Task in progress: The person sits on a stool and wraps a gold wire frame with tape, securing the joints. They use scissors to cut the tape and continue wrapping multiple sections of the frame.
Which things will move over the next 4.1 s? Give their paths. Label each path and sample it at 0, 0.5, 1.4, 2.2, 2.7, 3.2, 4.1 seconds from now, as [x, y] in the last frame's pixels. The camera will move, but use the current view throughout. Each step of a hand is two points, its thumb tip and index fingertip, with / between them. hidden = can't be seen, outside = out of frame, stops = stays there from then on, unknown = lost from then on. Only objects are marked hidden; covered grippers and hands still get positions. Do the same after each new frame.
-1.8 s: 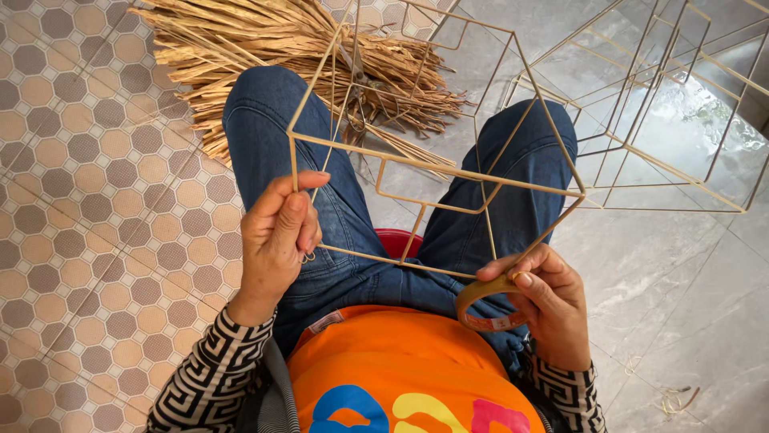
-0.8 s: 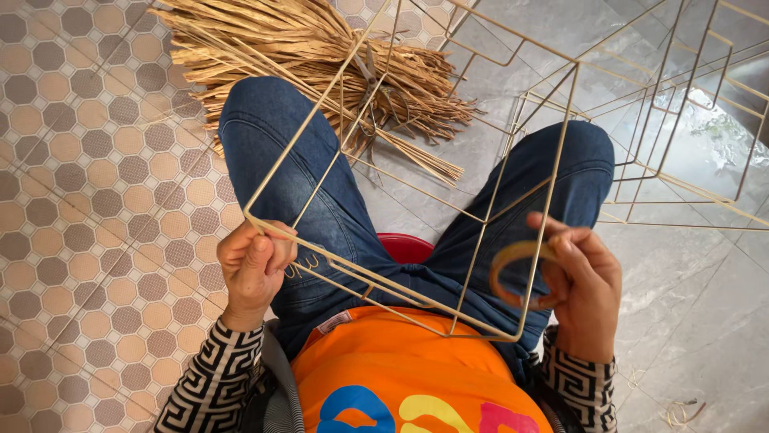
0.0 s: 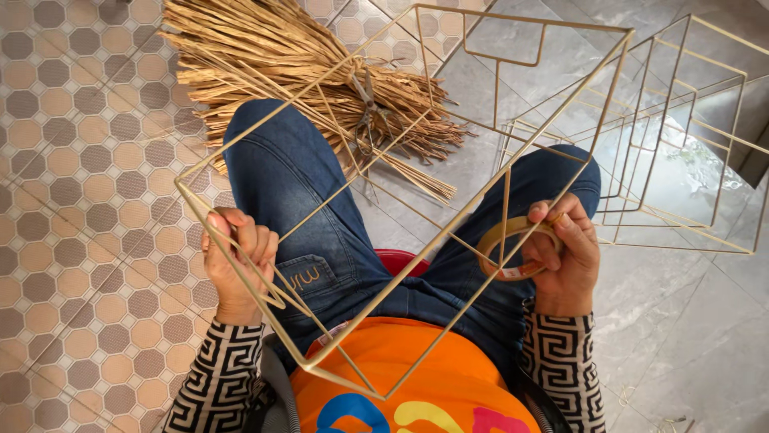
gold wire box frame: [402, 180] [418, 100] [448, 89] [444, 106] [422, 120] [420, 126] [378, 144]
roll of yellow-brown tape: [514, 249] [544, 225] [529, 226] [462, 227] [480, 217] [483, 196] [486, 278]
left hand: [209, 217]/[240, 225] [250, 174]/[252, 150] [317, 165]/[336, 170] [315, 159]/[333, 153] [385, 250]/[380, 216] [436, 249]/[439, 237] [429, 198]/[434, 191]
right hand: [568, 216]/[560, 217] [607, 194]/[602, 193] [587, 190]/[578, 189] [477, 187]/[474, 190] [512, 164]/[505, 165] [524, 145]/[517, 147] [496, 238]/[491, 242]

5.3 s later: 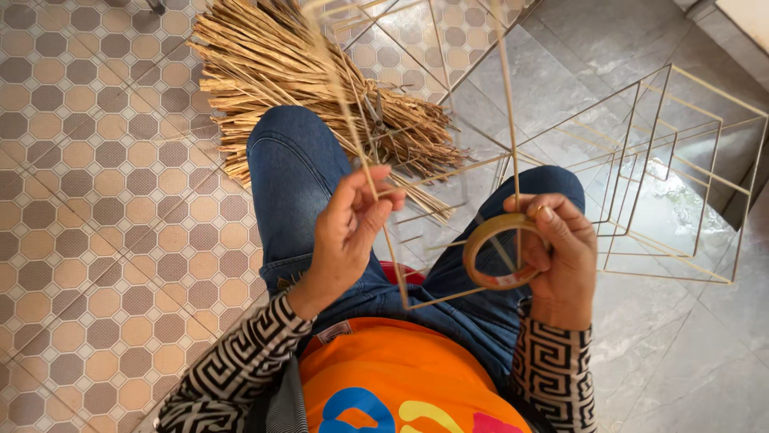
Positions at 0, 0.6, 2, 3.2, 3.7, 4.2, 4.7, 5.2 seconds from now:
gold wire box frame: [427, 120] [460, 99] [435, 182] [446, 175] [446, 175] [446, 175] [444, 166] [434, 165]
roll of yellow-brown tape: [505, 251] [481, 309] [513, 278] [403, 235] [406, 248] [376, 202] [381, 205] [597, 267]
left hand: [389, 205]/[388, 171] [449, 82]/[460, 54] [359, 215]/[361, 197] [395, 229]/[384, 221] [361, 226]/[346, 223] [309, 164]/[301, 163] [316, 182]/[318, 163] [304, 181]/[309, 167]
right hand: [547, 210]/[536, 210] [498, 295]/[493, 294] [550, 250]/[540, 250] [408, 223]/[400, 213] [421, 267]/[418, 231] [403, 230]/[395, 224] [411, 229]/[397, 221] [608, 271]/[589, 250]

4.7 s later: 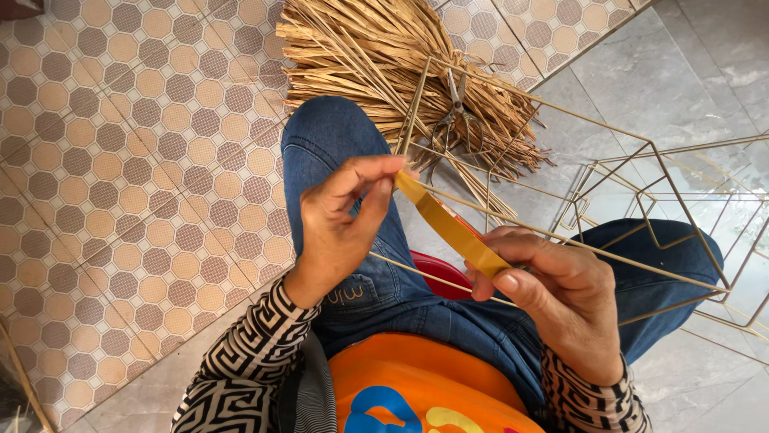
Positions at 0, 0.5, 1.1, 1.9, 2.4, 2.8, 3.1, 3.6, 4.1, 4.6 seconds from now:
gold wire box frame: [547, 198] [534, 194] [525, 187] [509, 180] [508, 182] [496, 182] [473, 181] [509, 202] [539, 280] [542, 273]
roll of yellow-brown tape: [466, 238] [705, 359] [727, 287] [712, 231] [712, 240] [711, 218] [681, 242] [743, 340] [616, 375] [586, 419]
left hand: [389, 181]/[396, 162] [376, 178]/[384, 163] [341, 178]/[340, 175] [377, 171]/[377, 155] [495, 205]/[468, 199] [524, 218]/[507, 203] [634, 260]/[638, 244] [742, 385]/[687, 334] [593, 379]/[566, 338] [501, 327]/[503, 308]
right hand: [498, 279]/[478, 257] [728, 377]/[702, 338] [707, 303]/[730, 308] [617, 243]/[619, 217] [499, 213]/[500, 197] [642, 253]/[650, 225] [658, 272]/[694, 252] outside/[758, 358] [620, 417]/[604, 346] outside

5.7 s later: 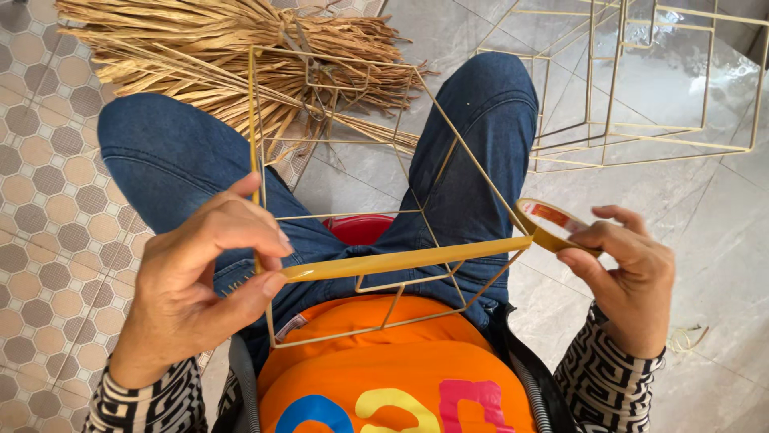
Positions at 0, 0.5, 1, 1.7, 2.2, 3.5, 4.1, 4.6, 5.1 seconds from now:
gold wire box frame: [379, 198] [352, 189] [326, 156] [333, 146] [301, 168] [307, 119] [331, 133] [333, 134] [310, 132]
roll of yellow-brown tape: [556, 227] [474, 213] [466, 191] [458, 168] [483, 187] [308, 242] [593, 136] [577, 108] [551, 106]
left hand: [281, 273]/[278, 256] [277, 253]/[279, 244] [346, 208]/[335, 201] [407, 215]/[415, 178] [428, 229]/[410, 219] [198, 223]/[180, 190] [192, 220]/[177, 209] [187, 216]/[177, 214] [214, 212]/[205, 195]
right hand: [552, 245]/[571, 243] [454, 238]/[450, 221] [404, 191]/[396, 177] [487, 198]/[478, 152] [483, 180]/[488, 177] [384, 326]/[375, 250] [574, 176]/[619, 167] [549, 130]/[591, 133] [487, 130]/[479, 119]

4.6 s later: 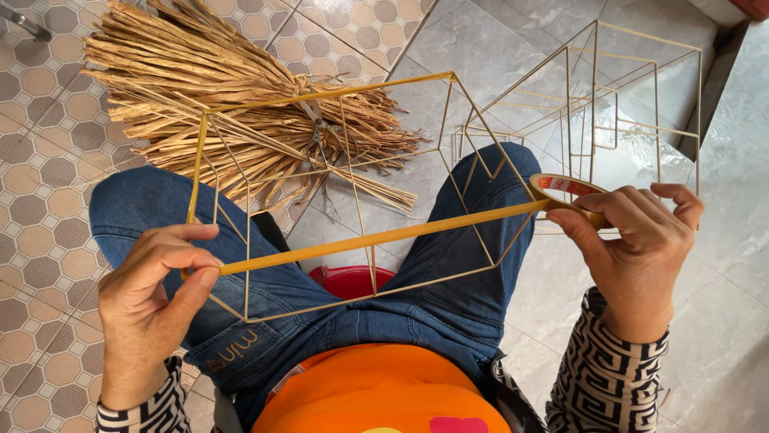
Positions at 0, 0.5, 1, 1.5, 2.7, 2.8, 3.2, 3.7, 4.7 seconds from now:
gold wire box frame: [361, 198] [350, 199] [348, 194] [352, 196] [421, 265] [415, 258] [383, 224] [385, 226] [386, 229]
roll of yellow-brown tape: [574, 200] [556, 198] [535, 197] [541, 201] [558, 325] [518, 312] [378, 313] [546, 326] [470, 263]
left hand: [215, 265]/[209, 264] [248, 265]/[245, 248] [348, 237]/[338, 239] [375, 249]/[376, 225] [485, 395]/[446, 350] [452, 354]/[428, 330] [316, 299]/[316, 278] [312, 314]/[309, 293] [323, 311]/[325, 295]
right hand: [547, 212]/[582, 218] [501, 210]/[495, 201] [358, 229]/[364, 223] [530, 219]/[540, 185] [549, 321]/[562, 300] [518, 315]/[539, 286] [387, 339]/[415, 306] [589, 393]/[584, 348] [506, 278]/[505, 261]

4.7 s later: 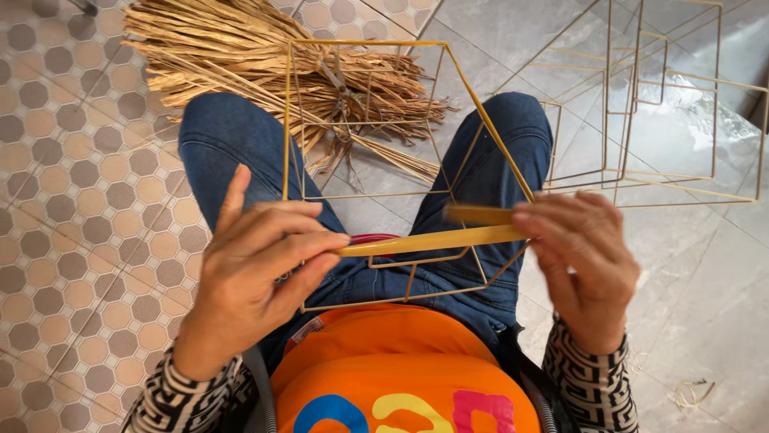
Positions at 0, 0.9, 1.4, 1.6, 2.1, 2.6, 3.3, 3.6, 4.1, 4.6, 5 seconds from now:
gold wire box frame: [399, 178] [401, 172] [408, 160] [394, 160] [382, 114] [381, 123] [379, 122] [389, 120] [393, 117] [403, 120] [405, 118]
roll of yellow-brown tape: [487, 216] [521, 201] [518, 213] [518, 216] [422, 124] [434, 154] [424, 201] [433, 193] [644, 198] [574, 194] [534, 192]
left hand: [333, 256]/[335, 240] [416, 242]/[409, 227] [532, 216]/[525, 209] [520, 207]/[503, 209] [359, 156]/[384, 175] [355, 187]/[344, 170] [374, 204]/[338, 197] [372, 203]/[354, 204] [354, 216]/[339, 205] [347, 217]/[334, 207] [370, 222]/[361, 187]
right hand: [526, 234]/[525, 215] [524, 230]/[539, 185] [515, 239]/[509, 214] [490, 229]/[497, 200] [435, 162]/[440, 133] [463, 168]/[469, 131] [472, 210]/[457, 149] [473, 201]/[461, 144] [648, 213]/[667, 180] [568, 200]/[589, 180] [518, 208]/[504, 187]

